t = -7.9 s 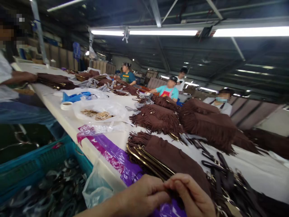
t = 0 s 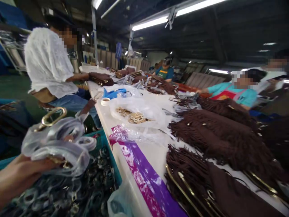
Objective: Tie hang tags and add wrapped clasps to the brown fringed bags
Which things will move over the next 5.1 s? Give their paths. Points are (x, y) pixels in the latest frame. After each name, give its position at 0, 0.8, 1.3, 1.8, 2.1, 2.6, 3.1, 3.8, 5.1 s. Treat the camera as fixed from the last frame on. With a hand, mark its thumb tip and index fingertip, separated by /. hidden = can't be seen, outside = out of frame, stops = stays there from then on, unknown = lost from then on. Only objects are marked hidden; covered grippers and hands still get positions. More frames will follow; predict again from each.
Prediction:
brown fringed bag: (221, 190) (221, 190) (221, 190) (221, 190) (221, 190) outside outside stops
bunch of wrapped coiled straps: hidden (174, 142) (183, 139) stops
wrapped coiled strap with clasps: hidden (151, 140) (159, 144) (208, 166) outside outside outside outside outside

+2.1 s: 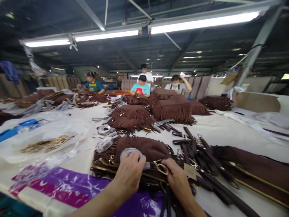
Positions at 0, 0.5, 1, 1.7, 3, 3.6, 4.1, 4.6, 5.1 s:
brown fringed bag: (142, 151) (145, 150) (134, 149) (134, 149) (134, 149) (134, 149) (134, 149) (134, 149) (143, 151)
wrapped coiled strap with clasps: (131, 156) (129, 152) (139, 152) (139, 151) (140, 151) (140, 151) (143, 153) (164, 154) (196, 149)
left hand: (140, 171)/(146, 165) (148, 146)/(148, 149) (157, 155)/(156, 159) (163, 149)/(165, 154) (165, 158)/(166, 164) (164, 159)/(165, 164) (149, 146)/(151, 144) (162, 147)/(173, 139) (136, 153)/(136, 156)
right hand: (164, 166)/(160, 168) (164, 161)/(162, 166) (164, 161)/(162, 167) (168, 159)/(166, 159) (171, 159)/(169, 159) (169, 159)/(168, 162) (172, 158)/(168, 157) (167, 158)/(162, 142) (205, 165)/(198, 153)

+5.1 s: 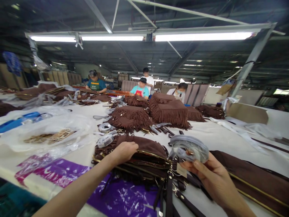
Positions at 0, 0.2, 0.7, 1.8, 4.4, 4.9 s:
brown fringed bag: (142, 149) (142, 150) (141, 147) (137, 152) (231, 139) (243, 172)
wrapped coiled strap with clasps: (189, 149) (179, 166) (135, 157) hidden hidden hidden
left hand: (136, 150)/(136, 153) (139, 139)/(138, 143) (137, 135)/(136, 142) (108, 170)/(108, 172) (112, 163)/(114, 168) (157, 192)/(156, 195)
right hand: (196, 162)/(191, 152) (181, 179)/(179, 169) (143, 162)/(141, 162) (121, 184)/(118, 188) (204, 132)/(200, 131) (181, 178)/(179, 180)

